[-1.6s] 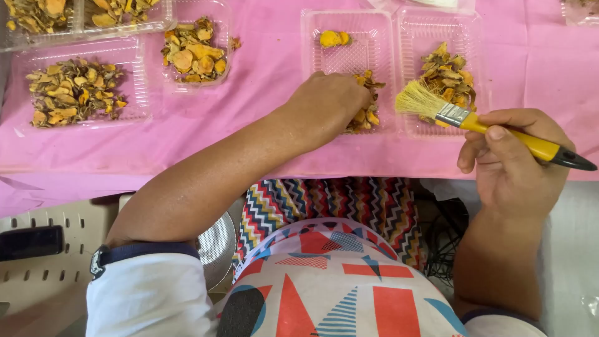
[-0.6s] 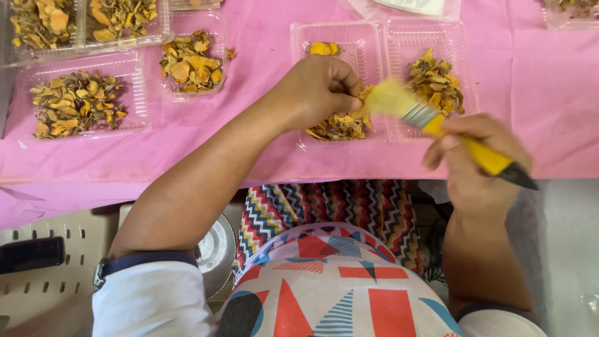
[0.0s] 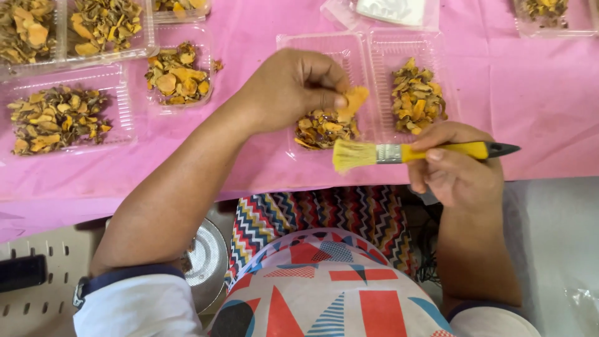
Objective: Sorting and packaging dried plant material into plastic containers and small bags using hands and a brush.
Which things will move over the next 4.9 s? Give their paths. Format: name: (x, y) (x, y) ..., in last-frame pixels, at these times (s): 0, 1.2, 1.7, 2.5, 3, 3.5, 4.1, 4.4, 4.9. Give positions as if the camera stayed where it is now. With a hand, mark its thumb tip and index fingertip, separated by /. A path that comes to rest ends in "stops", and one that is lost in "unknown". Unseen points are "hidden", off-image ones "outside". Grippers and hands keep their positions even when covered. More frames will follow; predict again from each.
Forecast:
yellow-handled paintbrush: (421, 153) (452, 144) (440, 136) (411, 150) (440, 147) (454, 145) (448, 146) (427, 158) (430, 148)
large dried orange slice: (353, 102) (312, 57) (312, 57) (312, 57) hidden hidden hidden hidden hidden
dried orange slice: hidden hidden (348, 105) (338, 89) (320, 53) (311, 53) stops
left hand: (346, 105)/(348, 98) (297, 106)/(317, 112) (340, 111)/(338, 114) (331, 97)/(332, 96) (302, 54)/(301, 57) (317, 114)/(322, 130) (329, 123)/(331, 135) (351, 116)/(358, 121) (340, 127)/(348, 126)
right hand: (433, 155)/(416, 145) (462, 149)/(453, 140) (446, 143)/(442, 132) (411, 152)/(406, 145) (446, 152)/(441, 142) (462, 150)/(461, 145) (455, 150)/(455, 144) (434, 166)/(427, 153) (433, 151)/(424, 142)

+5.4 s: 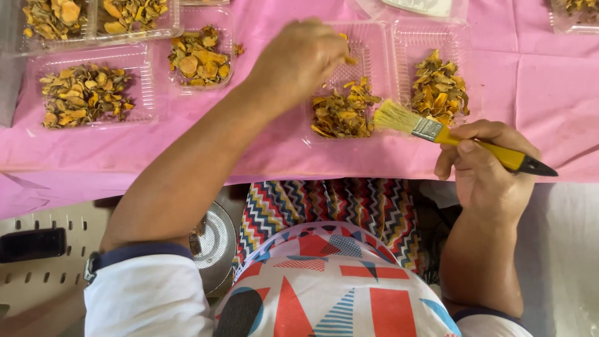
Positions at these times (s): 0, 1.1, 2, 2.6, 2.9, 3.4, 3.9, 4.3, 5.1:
yellow-handled paintbrush: (459, 139) (471, 144) (424, 132) (450, 109) (478, 118) (485, 124) (489, 129) (453, 129) (432, 121)
dried orange slice: (347, 56) (329, 45) hidden hidden hidden hidden hidden hidden hidden
pinch of dried plant pieces: hidden hidden (365, 75) (373, 54) (346, 19) (331, 40) (331, 40) (331, 40) hidden
left hand: (341, 54)/(345, 66) (319, 100)/(335, 115) (362, 80)/(365, 74) (365, 64)/(369, 50) (342, 18)/(348, 19) (344, 74)/(338, 91) (337, 98)/(343, 101) (342, 97)/(358, 99) (353, 83)/(361, 79)
right hand: (465, 143)/(458, 134) (477, 148)/(473, 141) (418, 139)/(419, 132) (473, 119)/(463, 104) (501, 129)/(491, 119) (503, 135)/(496, 123) (505, 138)/(495, 126) (460, 137)/(458, 128) (431, 124)/(427, 117)

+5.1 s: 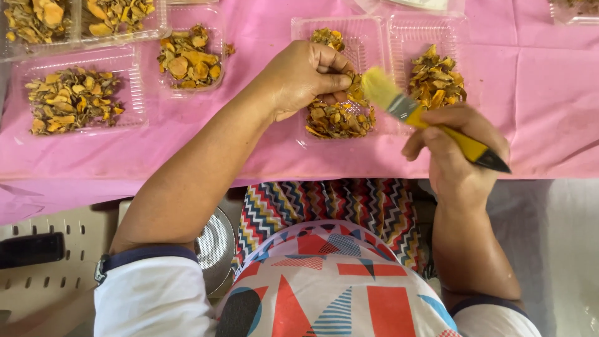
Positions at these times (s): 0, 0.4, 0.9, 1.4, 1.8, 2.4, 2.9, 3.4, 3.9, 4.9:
yellow-handled paintbrush: (431, 124) (451, 138) (477, 139) (476, 145) (423, 142) (465, 119) (470, 128) (456, 134) (450, 136) (439, 123)
pinch of dried plant pieces: (355, 84) (349, 29) (355, 44) (355, 44) (355, 44) (355, 44) (355, 44) hidden hidden hidden
pinch of dried plant pieces: hidden hidden hidden hidden (358, 99) (361, 85) (349, 62) (337, 41) stops
left hand: (349, 84)/(357, 80) (345, 28)/(335, 31) (332, 83)/(344, 101) (322, 101)/(340, 101) (360, 97)/(366, 97) (359, 91)/(365, 79) (322, 38)/(340, 35) (295, 109)/(310, 122) (308, 104)/(323, 124) (348, 108)/(354, 103)
right hand: (429, 127)/(424, 119) (454, 144)/(449, 134) (481, 147)/(478, 137) (480, 154)/(475, 141) (421, 148)/(419, 140) (468, 129)/(469, 119) (470, 134)/(469, 127) (460, 141)/(457, 134) (453, 144)/(451, 136) (438, 129)/(439, 121)

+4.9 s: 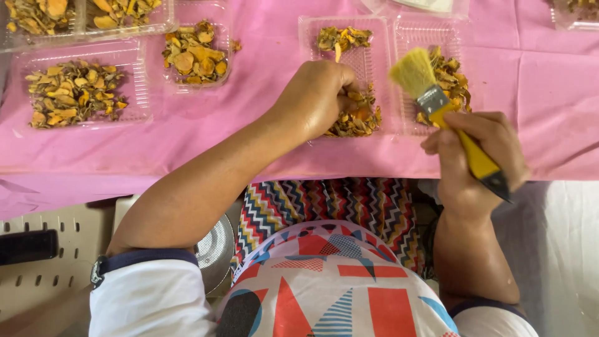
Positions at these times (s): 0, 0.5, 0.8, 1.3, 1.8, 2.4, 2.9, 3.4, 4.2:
yellow-handled paintbrush: (449, 122) (428, 139) (428, 146) (462, 139) (467, 140) (466, 142) (433, 145) (437, 142) (437, 138)
pinch of dried plant pieces: (354, 95) (358, 83) (360, 63) hidden hidden (330, 49) (330, 49) (330, 49) hidden
pinch of dried plant pieces: hidden hidden hidden hidden hidden hidden (366, 94) (366, 92) (360, 71)
left hand: (355, 106)/(361, 102) (356, 86)/(358, 76) (355, 63)/(357, 58) (311, 33)/(326, 41) (320, 79)/(323, 85) (339, 102)/(337, 115) (360, 96)/(363, 88) (363, 93)/(366, 88) (361, 70)/(362, 61)
right hand: (448, 128)/(450, 119) (439, 146)/(431, 135) (436, 152)/(428, 139) (467, 146)/(463, 134) (473, 147)/(467, 136) (473, 148)/(466, 137) (431, 151)/(428, 142) (446, 155)/(442, 143) (436, 141)/(434, 132)

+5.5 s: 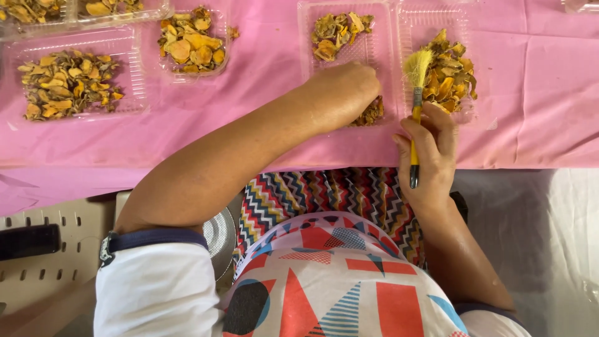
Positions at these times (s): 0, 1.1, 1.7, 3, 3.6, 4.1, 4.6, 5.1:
yellow-handled paintbrush: (416, 114) (452, 126) (412, 134) (456, 135) (457, 132) (429, 118) (415, 114) (416, 114)
pinch of dried plant pieces: hidden (373, 91) (358, 81) (346, 15) hidden hidden hidden hidden
left hand: (344, 99)/(350, 113) (371, 93)/(375, 88) (365, 80)/(368, 71) (339, 12)/(348, 23) (322, 33)/(333, 49) (350, 89)/(353, 100) (378, 113)/(367, 126) (375, 122)/(369, 134)
right hand: (402, 132)/(403, 122) (456, 143)/(460, 122) (409, 129)/(408, 129) (464, 135)/(458, 127) (463, 133)/(459, 124) (415, 131)/(422, 114) (406, 126)/(409, 111) (404, 126)/(409, 111)

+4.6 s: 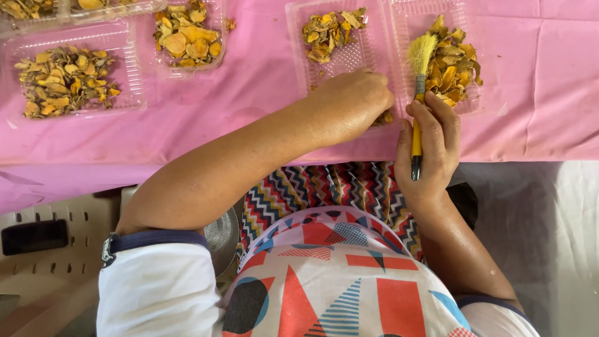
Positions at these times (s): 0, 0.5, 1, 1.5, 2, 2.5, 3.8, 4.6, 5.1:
yellow-handled paintbrush: (418, 105) (419, 104) (420, 104) (420, 106) (417, 106) (419, 105) (434, 132) (458, 99) (483, 111)
pinch of dried plant pieces: hidden hidden hidden hidden hidden hidden (358, 69) (359, 68) (345, 14)
left hand: (381, 105)/(369, 118) (377, 113)/(372, 126) (354, 119)/(346, 127) (340, 107)/(344, 118) (362, 117)/(355, 120) (336, 117)/(334, 111) (362, 70)/(364, 61) (365, 71)/(369, 62) (306, 23)/(327, 11)
right hand: (409, 118)/(412, 102) (407, 118)/(412, 101) (410, 120)/(413, 103) (412, 120)/(414, 105) (412, 117)/(413, 100) (411, 120)/(411, 105) (437, 133)/(432, 120) (469, 101)/(463, 86) (494, 113)/(487, 100)

